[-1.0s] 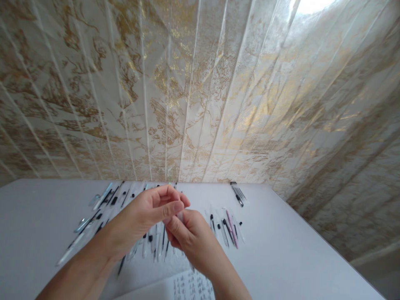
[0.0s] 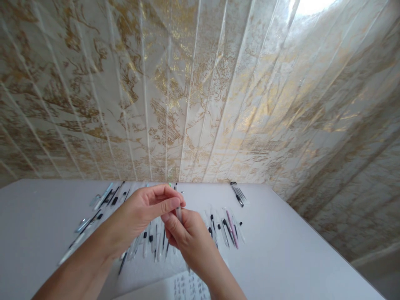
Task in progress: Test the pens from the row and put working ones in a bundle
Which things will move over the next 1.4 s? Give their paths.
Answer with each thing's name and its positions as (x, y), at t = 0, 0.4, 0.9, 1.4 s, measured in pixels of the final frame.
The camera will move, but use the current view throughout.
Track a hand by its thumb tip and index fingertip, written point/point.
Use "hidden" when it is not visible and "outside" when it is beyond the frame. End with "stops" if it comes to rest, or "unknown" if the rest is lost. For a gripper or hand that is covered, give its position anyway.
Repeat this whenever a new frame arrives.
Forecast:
clear pen with black end: (184, 238) (182, 241) (178, 249) (170, 232)
left hand: (183, 199)/(182, 207) (184, 200)/(178, 209) (183, 200)/(179, 209) (172, 187)/(168, 198)
right hand: (162, 210)/(169, 240) (159, 210)/(167, 240) (159, 214)/(164, 248) (159, 218)/(161, 243)

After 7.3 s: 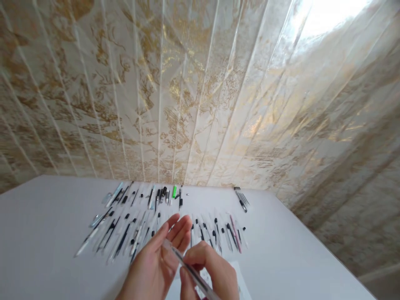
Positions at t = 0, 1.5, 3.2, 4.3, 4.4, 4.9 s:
clear pen with black end: (191, 271) (245, 203) hidden hidden hidden hidden
clear pen with black grip: (181, 198) (181, 198) (192, 193) (203, 230) (201, 231) (198, 232)
right hand: (185, 265)/(184, 275) (246, 201)/(248, 199) (187, 186)/(186, 188) (205, 208)/(197, 226) (205, 209)/(197, 229) (202, 210)/(195, 230)

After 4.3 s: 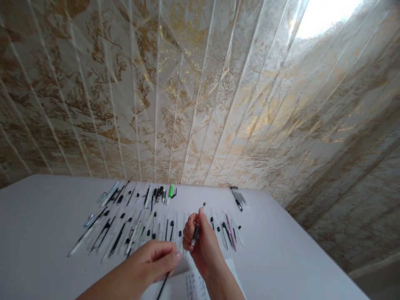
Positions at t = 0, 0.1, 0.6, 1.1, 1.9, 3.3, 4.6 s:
clear pen with black grip: (198, 228) (195, 229) (192, 230) (181, 233) (147, 213) (154, 222) (157, 216)
left hand: (186, 250)/(165, 272) (190, 259)/(169, 280) (189, 253)/(169, 277) unknown
right hand: (201, 207)/(192, 225) (200, 208)/(192, 228) (197, 209)/(190, 228) (188, 215)/(179, 228) (167, 243)/(167, 230) (175, 231)/(173, 233) (168, 236)/(172, 247)

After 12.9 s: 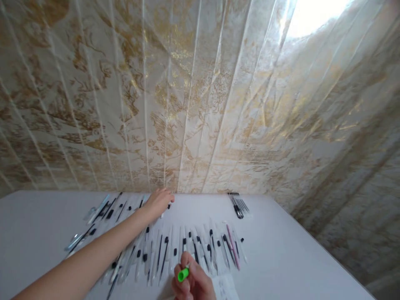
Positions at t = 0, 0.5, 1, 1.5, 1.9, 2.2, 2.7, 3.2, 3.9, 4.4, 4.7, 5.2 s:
bright green pen cap: (183, 275) (184, 267) (182, 260) (188, 254) (183, 257) (181, 257) (177, 264) (180, 259) (179, 264) (186, 256) stops
small black pen plug: (169, 206) (167, 207) (166, 209) (165, 210) (168, 233) (168, 244) (169, 243) (170, 243) (171, 258) (185, 246) hidden hidden
left hand: (175, 204)/(173, 203) (172, 191)/(170, 193) (167, 212)/(164, 209) (173, 210)/(169, 214) (173, 235)/(170, 237) (169, 247)/(166, 248) (163, 265)/(168, 261) (175, 245)/(170, 246) (177, 267)/(177, 268) (158, 227)/(163, 223) (179, 247)/(185, 250) (160, 202)/(159, 204)
right hand: (192, 260)/(186, 268) (191, 263)/(187, 265) (188, 263)/(184, 256) (194, 247)/(180, 256) (188, 253)/(181, 260) (185, 258)/(184, 258) (178, 265)/(179, 268) (185, 265)/(179, 257) (182, 268)/(177, 265) (190, 261)/(186, 257) (190, 259)/(184, 257) (189, 260)/(183, 261)

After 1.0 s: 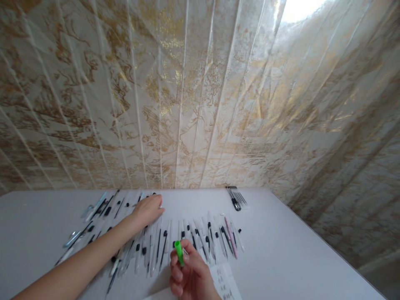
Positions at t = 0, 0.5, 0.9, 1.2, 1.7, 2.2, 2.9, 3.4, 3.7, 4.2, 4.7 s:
bright green pen cap: (179, 253) (186, 246) (181, 250) (179, 249) (175, 257) (177, 251) (177, 256) (183, 249) (183, 247) (182, 250) (178, 254)
small black pen plug: (163, 205) (162, 206) (165, 228) (165, 237) (166, 237) (166, 237) (168, 251) (182, 239) hidden hidden hidden
left hand: (165, 207)/(162, 205) (170, 205)/(167, 210) (170, 229)/(167, 231) (165, 240)/(163, 241) (160, 258)/(165, 254) (171, 238)/(166, 239) (174, 258)/(173, 259) (155, 222)/(160, 218) (175, 240)/(181, 243) (157, 198)/(156, 200) unknown
right hand: (184, 255)/(181, 249) (191, 240)/(177, 249) (185, 245)/(179, 253) (182, 250)/(182, 251) (175, 257)/(177, 260) (182, 256)/(177, 250) (179, 259)/(175, 257) (187, 253)/(183, 249) (186, 251)/(181, 250) (186, 252)/(180, 253) (184, 253)/(177, 257)

